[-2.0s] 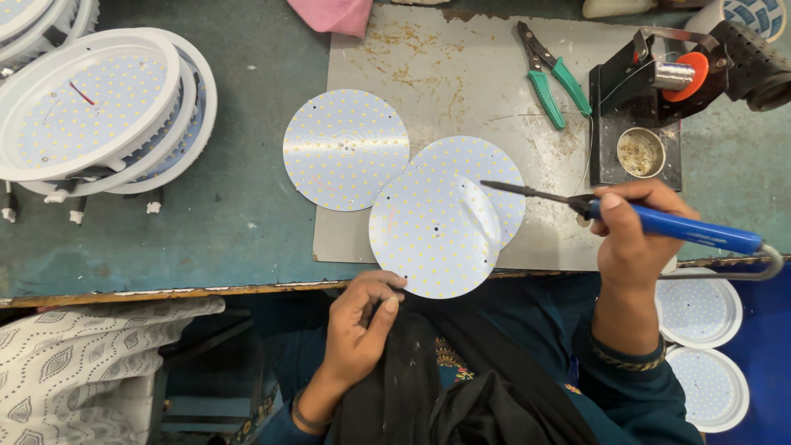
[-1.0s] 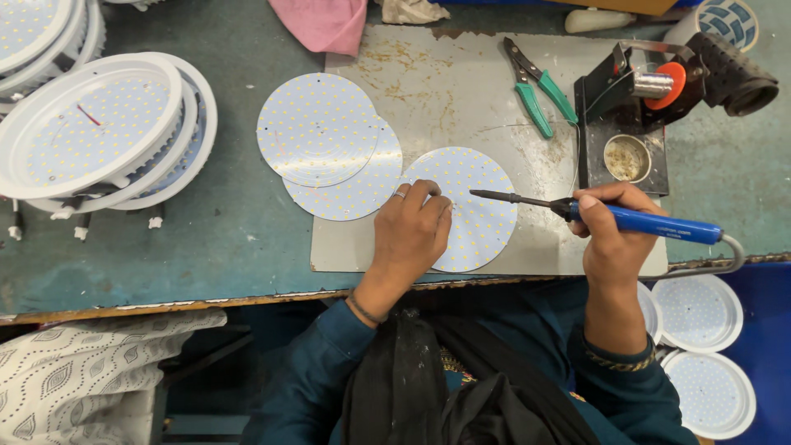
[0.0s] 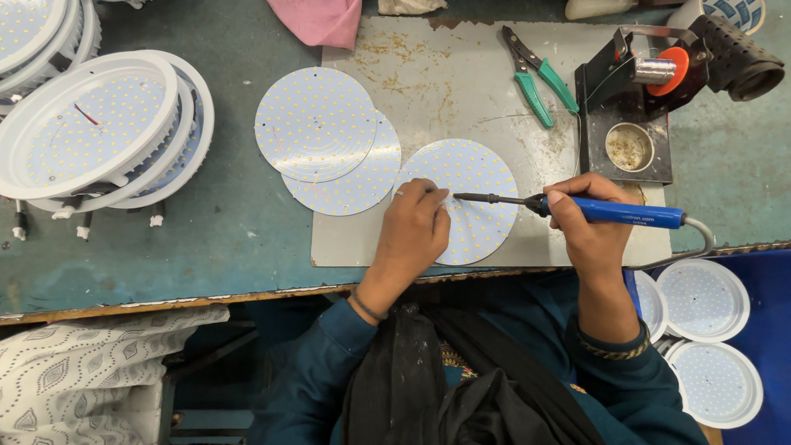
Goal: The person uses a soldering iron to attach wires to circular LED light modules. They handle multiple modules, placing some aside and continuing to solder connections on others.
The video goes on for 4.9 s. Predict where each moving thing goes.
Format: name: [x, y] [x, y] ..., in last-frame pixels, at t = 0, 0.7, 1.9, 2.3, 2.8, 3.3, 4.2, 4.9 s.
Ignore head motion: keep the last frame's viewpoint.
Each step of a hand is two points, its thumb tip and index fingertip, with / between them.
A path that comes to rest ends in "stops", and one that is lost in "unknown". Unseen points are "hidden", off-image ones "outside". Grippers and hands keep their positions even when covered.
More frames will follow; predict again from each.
blue soldering iron: [578, 208] [576, 210] [762, 270] [643, 193] [559, 206] [510, 221] [636, 233] [594, 215]
thin piece of solder wire: hidden hidden hidden [583, 186] [448, 216] [462, 238] [441, 244] [444, 235]
left hand: [440, 209]/[446, 193] [428, 205]/[439, 186] [519, 129]/[504, 124] [560, 209]/[558, 194] [386, 225]/[389, 206] [448, 248]/[439, 242] [434, 263]/[424, 267] [433, 254]/[423, 259]
right hand: [553, 194]/[552, 192] [549, 198]/[548, 194] [775, 262]/[753, 254] [594, 220]/[636, 197] [514, 216]/[540, 206] [478, 238]/[493, 228] [622, 222]/[610, 217] [575, 207]/[567, 198]

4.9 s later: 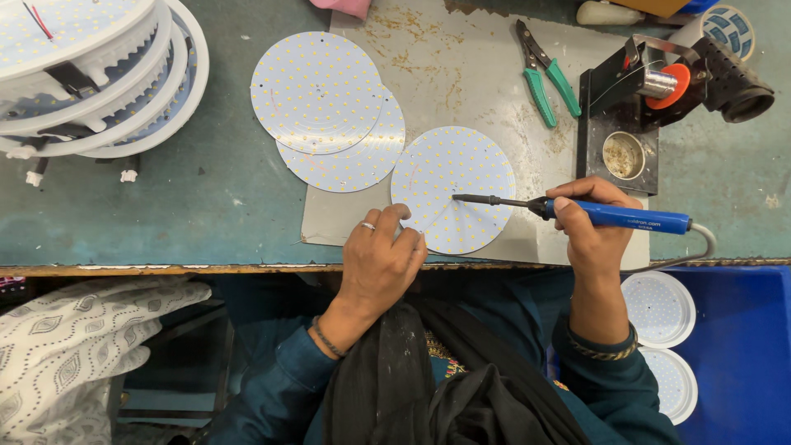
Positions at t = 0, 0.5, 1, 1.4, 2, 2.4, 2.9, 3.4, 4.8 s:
blue soldering iron: [578, 211] [582, 214] [616, 220] [634, 217] [624, 217] [596, 215] [579, 211] [573, 208] [578, 216]
round flat LED board: [452, 190] [452, 190] [452, 190] [444, 204] [290, 107] [292, 130] stops
thin piece of solder wire: [433, 219] [438, 216] [440, 239] [442, 258] [326, 133] [443, 210] [436, 205] [437, 206] [447, 205]
left hand: [419, 238]/[409, 241] [427, 228]/[417, 231] [412, 286]/[402, 281] [427, 276]/[425, 257] [325, 170]/[319, 172] [429, 216]/[423, 214] [423, 221]/[421, 217] [426, 221]/[418, 223] [441, 212]/[432, 214]
right hand: [562, 202]/[554, 193] [570, 203]/[562, 195] [610, 209]/[595, 204] [627, 204]/[612, 199] [624, 204]/[611, 199] [587, 204]/[578, 195] [568, 201]/[561, 194] [559, 196]/[553, 191] [561, 205]/[554, 198]

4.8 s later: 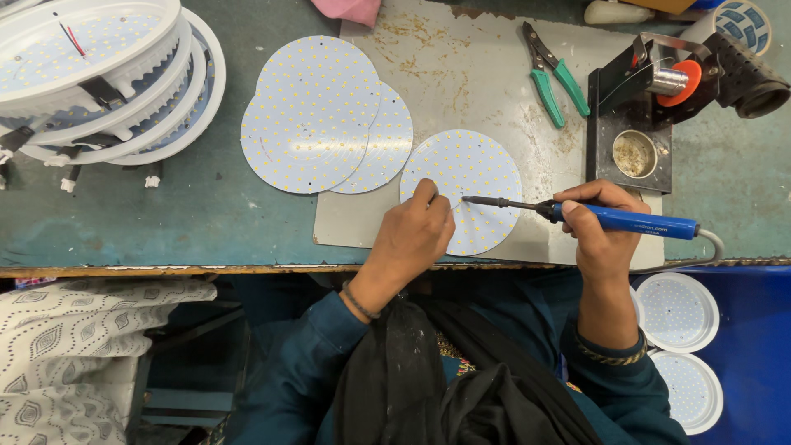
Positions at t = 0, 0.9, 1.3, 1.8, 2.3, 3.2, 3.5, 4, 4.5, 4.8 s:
blue soldering iron: [587, 215] [635, 208] [617, 205] [584, 198] [578, 197] [581, 208] [580, 208] [588, 209] [592, 212] [579, 212]
round flat LED board: [461, 193] [428, 241] [287, 123] stops
thin piece of solder wire: [455, 206] hidden hidden [453, 191] [450, 192] [451, 200] [448, 208] [443, 221] [439, 235] [438, 237]
left hand: [449, 214]/[441, 215] [387, 285]/[385, 282] [362, 182]/[358, 178] [446, 197]/[441, 191] [443, 201]/[437, 199] [442, 212]/[437, 212] [448, 205]/[443, 206] [441, 228]/[436, 228] [437, 239]/[431, 238] [433, 246]/[425, 242]
right hand: [570, 205]/[562, 198] [629, 199]/[613, 194] [608, 194]/[596, 186] [572, 188]/[564, 182] [565, 186]/[558, 180] [567, 197]/[558, 191] [563, 198]/[556, 192] [574, 199]/[566, 192] [580, 202]/[570, 196] [564, 202]/[556, 195]

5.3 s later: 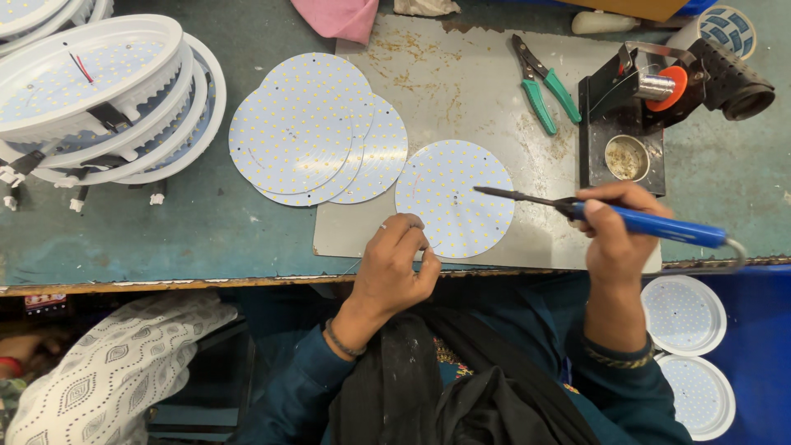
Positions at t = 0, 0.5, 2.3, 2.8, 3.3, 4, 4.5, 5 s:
blue soldering iron: [606, 214] outside hidden hidden hidden hidden hidden hidden
round flat LED board: [455, 199] [455, 199] [455, 199] [319, 139] [342, 140] [413, 155] [453, 202] [430, 177]
left hand: [431, 251]/[423, 247] [488, 183]/[505, 169] [291, 192]/[223, 160] [306, 146]/[250, 124] [323, 152]/[267, 135] [362, 192]/[337, 158] [410, 215]/[367, 174] [387, 209]/[349, 161]
right hand: [598, 206]/[587, 199] outside [377, 118]/[382, 77] unknown

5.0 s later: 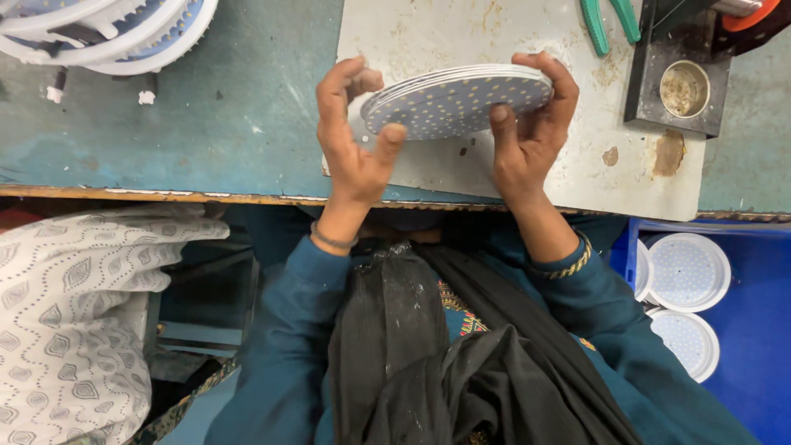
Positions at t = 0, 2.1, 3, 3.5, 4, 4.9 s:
round flat LED board: [455, 105] outside stops
left hand: [410, 131]/[368, 67] [411, 137]/[393, 154] outside outside outside [84, 177]/outside
right hand: [496, 106]/[546, 62] outside [605, 246]/[574, 275] unknown

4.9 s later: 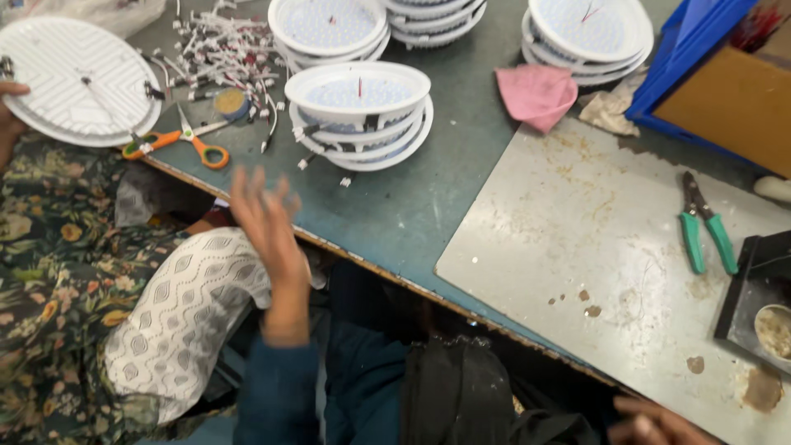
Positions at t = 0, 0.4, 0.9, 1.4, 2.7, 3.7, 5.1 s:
stack of white LED light housings: [360, 111] [361, 100] [458, 123] [584, 283] [576, 300] stops
left hand: [277, 197]/[248, 172] [271, 52]/[303, 44] [396, 111]/[386, 90] [523, 310]/[486, 234] [570, 320]/[565, 279] [570, 303]/[568, 298] [566, 296]/[561, 291]

